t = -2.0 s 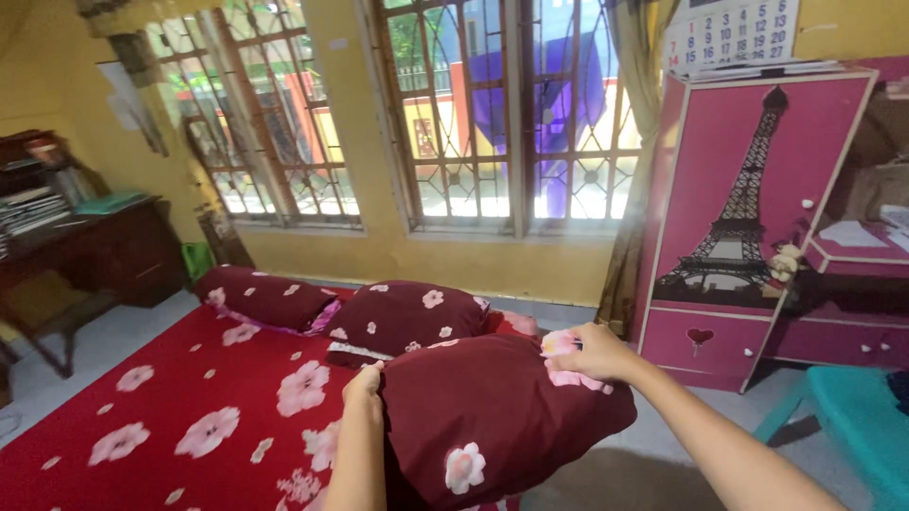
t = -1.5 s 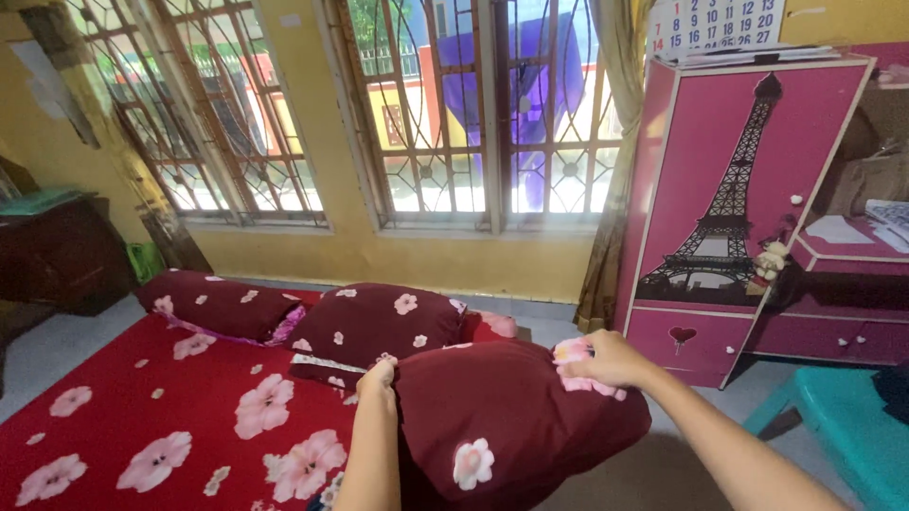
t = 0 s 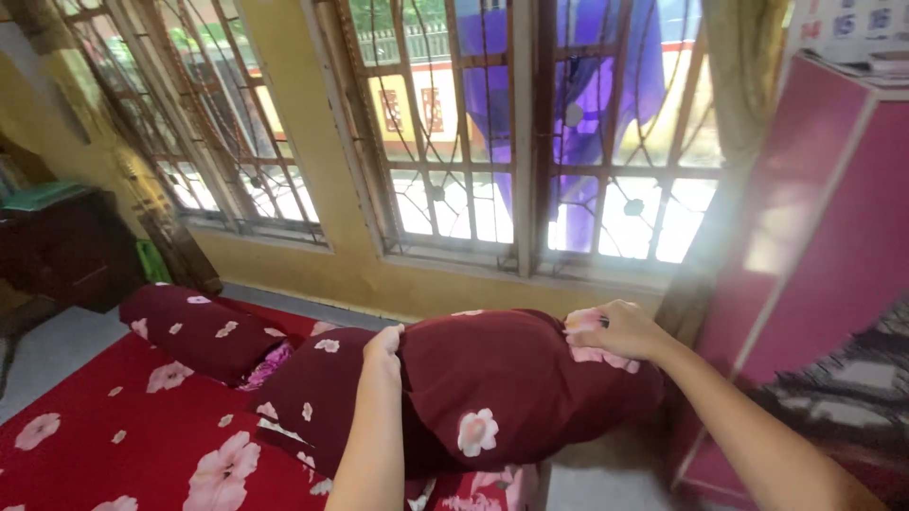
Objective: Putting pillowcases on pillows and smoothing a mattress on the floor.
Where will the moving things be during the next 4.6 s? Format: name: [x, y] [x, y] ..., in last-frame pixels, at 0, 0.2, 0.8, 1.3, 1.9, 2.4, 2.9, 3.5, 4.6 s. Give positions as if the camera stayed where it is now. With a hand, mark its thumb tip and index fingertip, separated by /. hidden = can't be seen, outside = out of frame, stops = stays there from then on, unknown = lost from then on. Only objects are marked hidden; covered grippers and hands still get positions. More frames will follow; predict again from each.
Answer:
maroon floral pillow: [520, 386] [512, 367] [480, 306] [385, 232] [381, 349] stops
left hand: [405, 318]/[412, 323] [402, 311]/[408, 316] [379, 282]/[375, 289] [293, 195]/[288, 206] [264, 243]/[255, 262] [287, 243]/[279, 266] [333, 239]/[308, 250] [349, 261]/[320, 267] [349, 260]/[319, 271]
right hand: [571, 337]/[587, 340] [560, 298]/[584, 307] [527, 220]/[529, 228] [443, 157]/[438, 155] [429, 225]/[428, 216] [423, 232]/[417, 230] [418, 229]/[400, 218] [418, 227]/[401, 213] [394, 216]/[372, 206]

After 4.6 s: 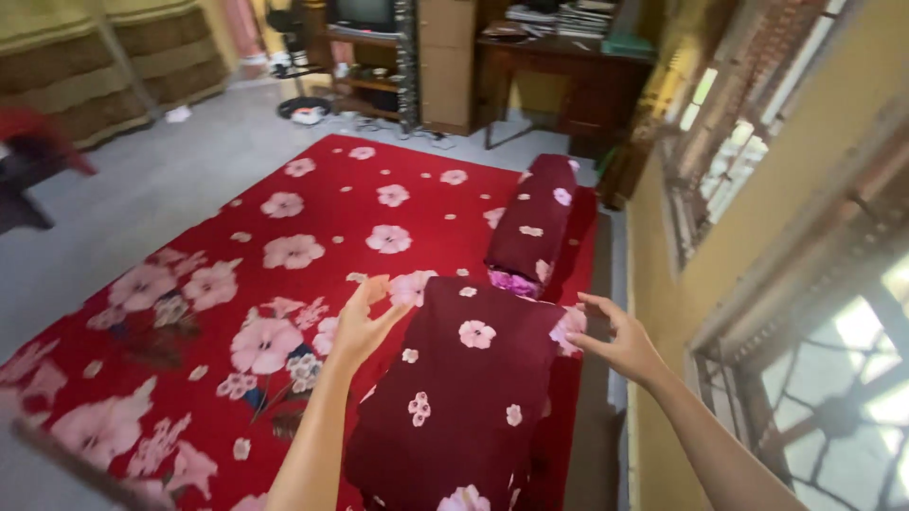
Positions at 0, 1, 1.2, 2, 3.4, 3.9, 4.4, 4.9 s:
maroon floral pillow: [457, 390] [457, 390] [457, 390] [477, 392] [483, 391] [491, 374] [481, 385] [490, 391]
left hand: [408, 303]/[387, 277] [371, 315]/[357, 294] [385, 332]/[369, 313] [431, 334]/[402, 326] [424, 345]/[399, 352] [425, 322]/[411, 330] [377, 403]/[355, 419] [365, 413]/[350, 430]
right hand: [573, 338]/[582, 295] [517, 334]/[532, 303] [524, 339]/[537, 311] [520, 328]/[551, 308] [544, 315]/[569, 328] [546, 302]/[565, 290] [496, 329]/[520, 298] [493, 354]/[506, 326]

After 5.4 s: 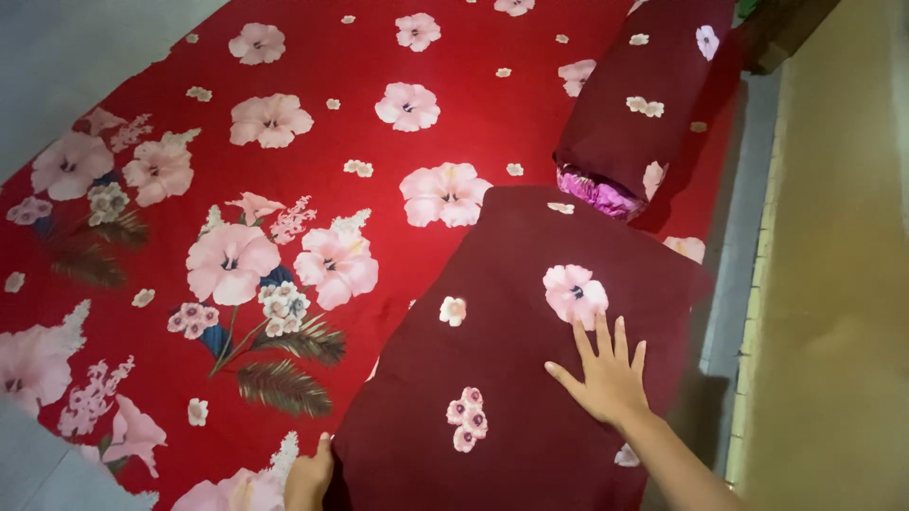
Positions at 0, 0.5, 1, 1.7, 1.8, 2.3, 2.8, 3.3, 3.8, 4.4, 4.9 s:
left hand: [329, 422]/[311, 459] [346, 435]/[317, 454] [313, 424]/[263, 430] [454, 398]/[415, 360] [443, 405]/[404, 369] [474, 382]/[449, 347] [471, 391]/[427, 356] [508, 368]/[461, 336] [514, 353]/[466, 328] [564, 418]/[531, 355] [555, 496]/[580, 489]
right hand: [546, 366]/[576, 315] [546, 369]/[577, 319] [547, 375]/[577, 321] [549, 371]/[576, 319] [548, 369]/[576, 317] [482, 386]/[485, 336] [573, 324]/[584, 283] [476, 363]/[464, 327] [568, 247]/[567, 220] [608, 278]/[623, 248] [515, 361]/[519, 318]

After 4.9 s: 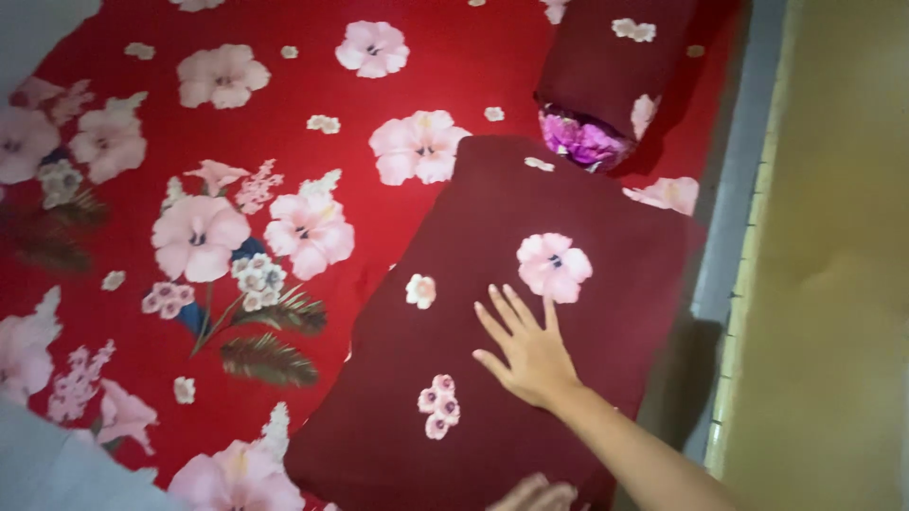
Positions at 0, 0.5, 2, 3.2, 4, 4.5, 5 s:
left hand: [535, 484]/[562, 477] [528, 476]/[531, 446] [130, 475]/[55, 431] outside unknown
right hand: [476, 354]/[480, 302] [481, 361]/[485, 313] [520, 271]/[592, 154] unknown

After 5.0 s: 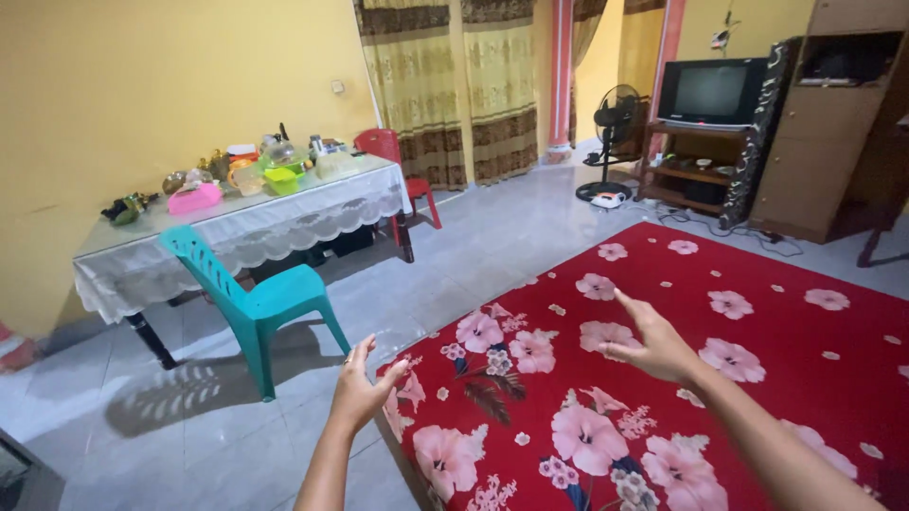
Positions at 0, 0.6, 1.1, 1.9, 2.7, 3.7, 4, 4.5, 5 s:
left hand: [402, 366]/[370, 335] [384, 328]/[351, 299] [337, 294]/[314, 267] [298, 261]/[273, 246] [278, 246]/[260, 232] [345, 220]/[339, 204] [353, 216]/[349, 201] [358, 198]/[360, 182] [386, 204]/[391, 187]
right hand: [601, 350]/[618, 288] [555, 313]/[571, 259] [505, 311]/[530, 265] [447, 260]/[461, 223] [407, 250]/[426, 219] [432, 232]/[459, 206] [438, 233]/[465, 208] [425, 238]/[455, 215] [442, 257]/[477, 237]

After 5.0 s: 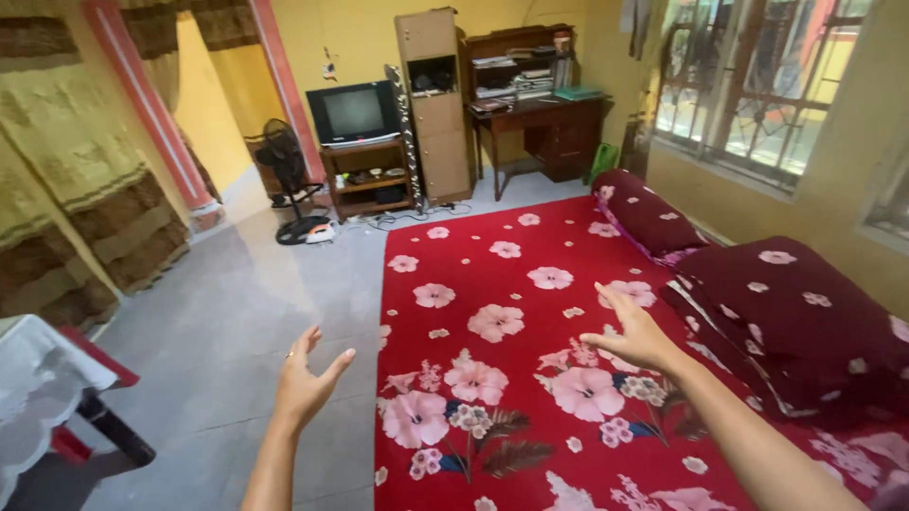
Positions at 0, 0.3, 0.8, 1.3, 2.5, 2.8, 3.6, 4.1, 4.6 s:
left hand: [349, 357]/[312, 328] [380, 328]/[345, 298] [419, 309]/[393, 279] [388, 287]/[371, 258] [342, 336]/[327, 305] [322, 341]/[306, 309] [287, 308]/[281, 279] [309, 323]/[308, 294] [361, 366]/[361, 336]
right hand: [585, 341]/[601, 284] [603, 334]/[619, 279] [634, 336]/[656, 279] [588, 336]/[621, 284] [532, 383]/[567, 328] [508, 392]/[542, 334] [427, 372]/[464, 321] [420, 379]/[461, 339] [437, 397]/[470, 368]

